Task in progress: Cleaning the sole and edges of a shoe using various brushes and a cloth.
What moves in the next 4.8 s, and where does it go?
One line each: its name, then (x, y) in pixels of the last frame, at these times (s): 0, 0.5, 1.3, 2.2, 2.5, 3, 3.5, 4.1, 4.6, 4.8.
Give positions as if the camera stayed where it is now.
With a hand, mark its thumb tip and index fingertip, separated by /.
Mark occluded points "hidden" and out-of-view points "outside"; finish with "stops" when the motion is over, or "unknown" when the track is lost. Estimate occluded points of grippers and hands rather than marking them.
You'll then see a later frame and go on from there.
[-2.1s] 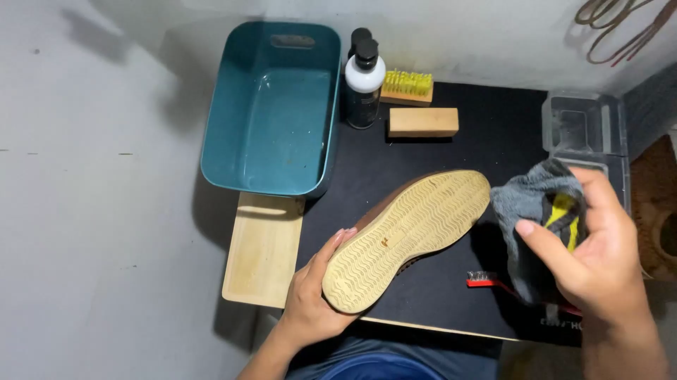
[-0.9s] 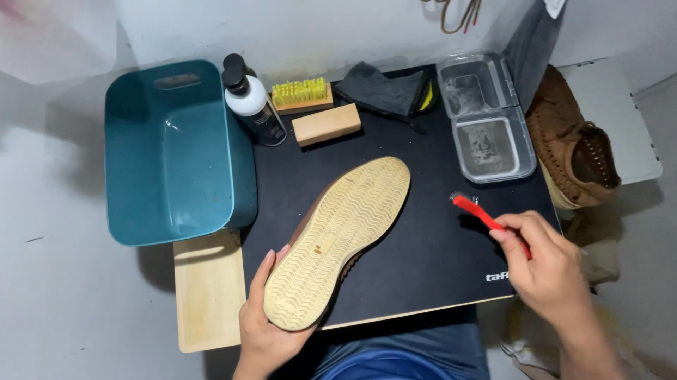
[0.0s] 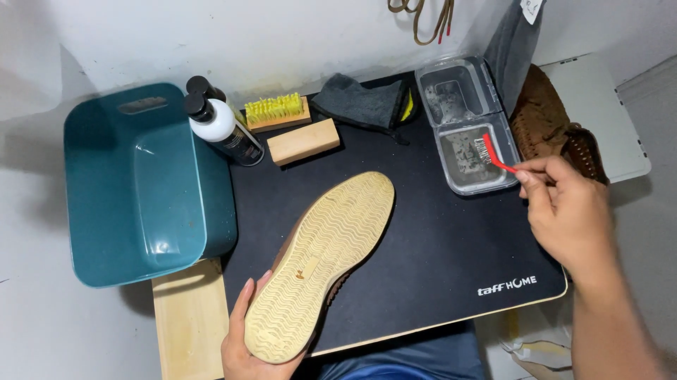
brown shoe with tan sole: (318, 260) (320, 261) (319, 261) (307, 278) (308, 269) (307, 261) (309, 261) stops
small red-handled brush: (505, 167) (519, 174) (498, 186) (441, 239) (367, 257) (364, 256) (376, 265) (364, 252) (398, 268) (372, 258)
left hand: (317, 333)/(248, 279) (320, 336)/(250, 280) (317, 339)/(249, 282) (312, 372)/(223, 309) (335, 304)/(285, 255) (325, 293)/(280, 254) (326, 292)/(279, 255) (330, 296)/(283, 257) stops
right hand: (527, 176)/(518, 173) (534, 182)/(522, 181) (509, 190)/(513, 193) (460, 257)/(450, 235) (404, 287)/(376, 259) (402, 301)/(373, 262) (415, 311)/(386, 269) (406, 298)/(371, 254) (443, 301)/(408, 270) (410, 294)/(380, 260)

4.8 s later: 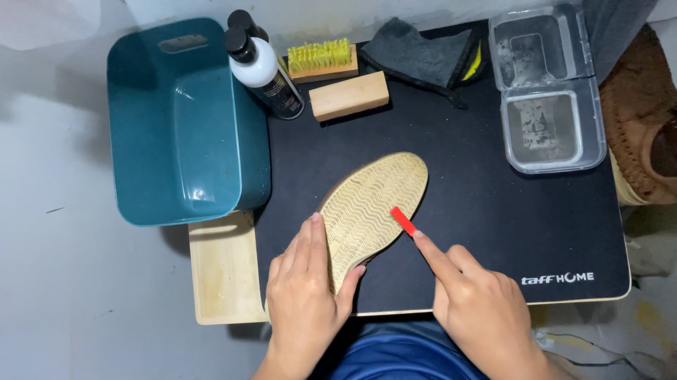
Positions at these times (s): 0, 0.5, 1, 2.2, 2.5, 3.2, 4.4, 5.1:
small red-handled brush: (411, 230) (400, 220) (404, 225) (399, 222) (398, 220) (389, 204) (364, 187) (373, 192)
right hand: (447, 273)/(419, 233) (432, 272)/(404, 222) (441, 282)/(409, 229) (432, 274)/(402, 224) (434, 269)/(399, 217) (431, 252)/(392, 203) (406, 225)/(370, 186) (411, 230)/(378, 190)

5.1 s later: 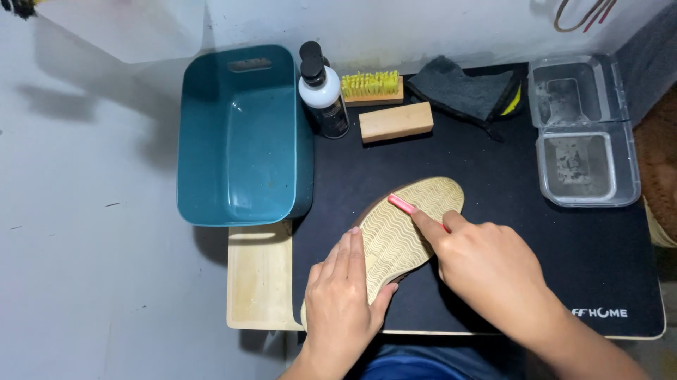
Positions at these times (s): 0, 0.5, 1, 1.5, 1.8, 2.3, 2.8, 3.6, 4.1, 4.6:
small red-handled brush: (413, 210) (399, 204) (395, 200) (406, 205) (405, 203) (399, 201) (405, 202) (409, 206) (402, 202) (451, 182)
left hand: (396, 282)/(355, 231) (395, 284)/(356, 232) (396, 285)/(355, 232) (396, 282)/(357, 231) (395, 275)/(355, 229) (391, 268)/(354, 227) (394, 270)/(354, 226) (400, 274)/(360, 229) (402, 277)/(363, 232) (401, 273)/(356, 201)
right hand: (447, 248)/(417, 209) (429, 238)/(403, 201) (429, 236)/(402, 199) (443, 244)/(412, 204) (439, 243)/(412, 203) (442, 238)/(403, 203) (446, 236)/(411, 204) (439, 247)/(415, 206) (440, 248)/(407, 205) (471, 201)/(457, 182)

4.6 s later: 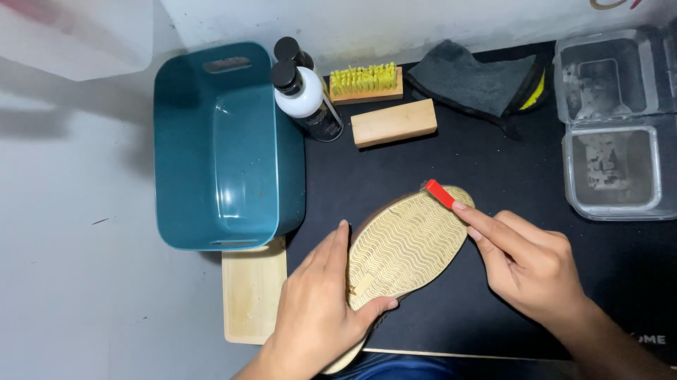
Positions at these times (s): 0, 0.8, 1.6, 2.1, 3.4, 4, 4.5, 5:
brown shoe with tan sole: (381, 266) (407, 280) (410, 291) (408, 293) (406, 295) (401, 295) (393, 288) (378, 304)
small red-handled brush: (453, 204) (511, 205) (505, 222) (504, 225) (502, 222) (500, 218) (499, 203) (470, 234)
left hand: (396, 303)/(345, 222) (407, 307)/(391, 243) (418, 263)/(407, 248) (408, 256)/(403, 256) (410, 245)/(411, 251) (387, 239)/(393, 243) outside/(316, 286) outside/(305, 323)
right hand: (477, 225)/(459, 205) (477, 233)/(503, 187) (475, 250)/(494, 221) (472, 251)/(498, 223) (472, 247)/(496, 222) (472, 246)/(493, 217) (472, 231)/(494, 201) (489, 247)/(491, 257)

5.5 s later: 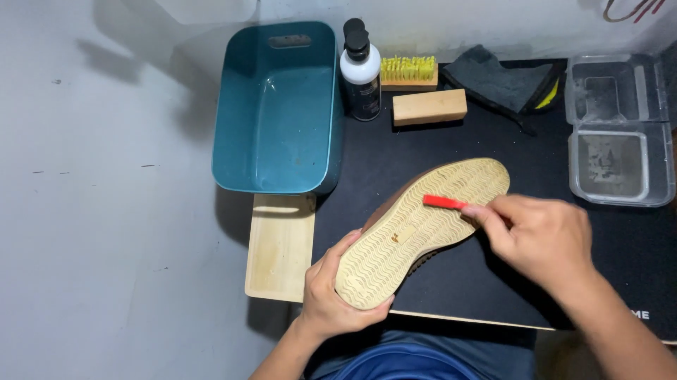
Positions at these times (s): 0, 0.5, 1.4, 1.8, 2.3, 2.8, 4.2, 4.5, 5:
brown shoe with tan sole: (417, 225) (416, 227) (415, 221) (414, 220) (415, 220) (418, 218) (415, 219) (413, 217) (396, 231)
small red-handled brush: (461, 206) (441, 222) (413, 249) (415, 253) (412, 248) (407, 242) (462, 222) (446, 236) (462, 233)
left hand: (391, 298)/(351, 233) (392, 297)/(354, 234) (392, 290)/(352, 235) (393, 289)/(351, 235) (392, 288)/(352, 234) (397, 288)/(355, 233) (394, 293)/(353, 231) (391, 292)/(352, 229) (365, 303)/(334, 237)
right hand: (468, 209)/(497, 227) (452, 225)/(483, 241) (448, 292)/(417, 246) (449, 295)/(422, 251) (442, 280)/(417, 244) (441, 281)/(412, 241) (511, 244)/(468, 218) (491, 255)/(448, 233) (473, 236)/(484, 246)

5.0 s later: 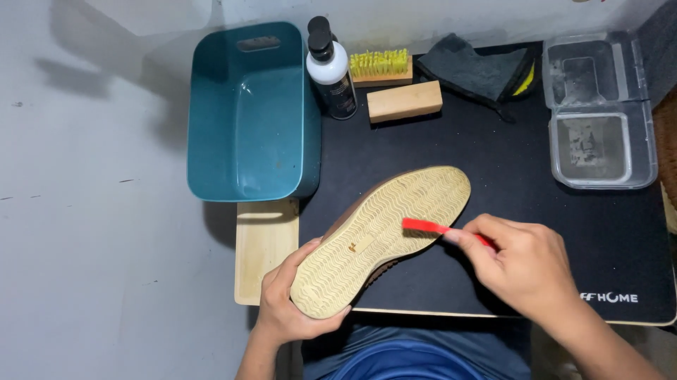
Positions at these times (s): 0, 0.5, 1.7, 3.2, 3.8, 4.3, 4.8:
brown shoe with tan sole: (376, 232) (377, 232) (379, 231) (369, 245) stops
small red-handled brush: (442, 230) (435, 229) (430, 228) (450, 220) (428, 197) (438, 204) (450, 218)
left hand: (348, 307)/(313, 242) (350, 303)/(315, 240) (351, 302)/(318, 240) (416, 256)/(367, 199) stops
right hand: (453, 234)/(465, 243) (443, 230)/(453, 233) (435, 228)/(466, 230) (482, 274)/(456, 223) (447, 237)/(433, 193) (462, 247)/(445, 203) (476, 269)/(458, 219)

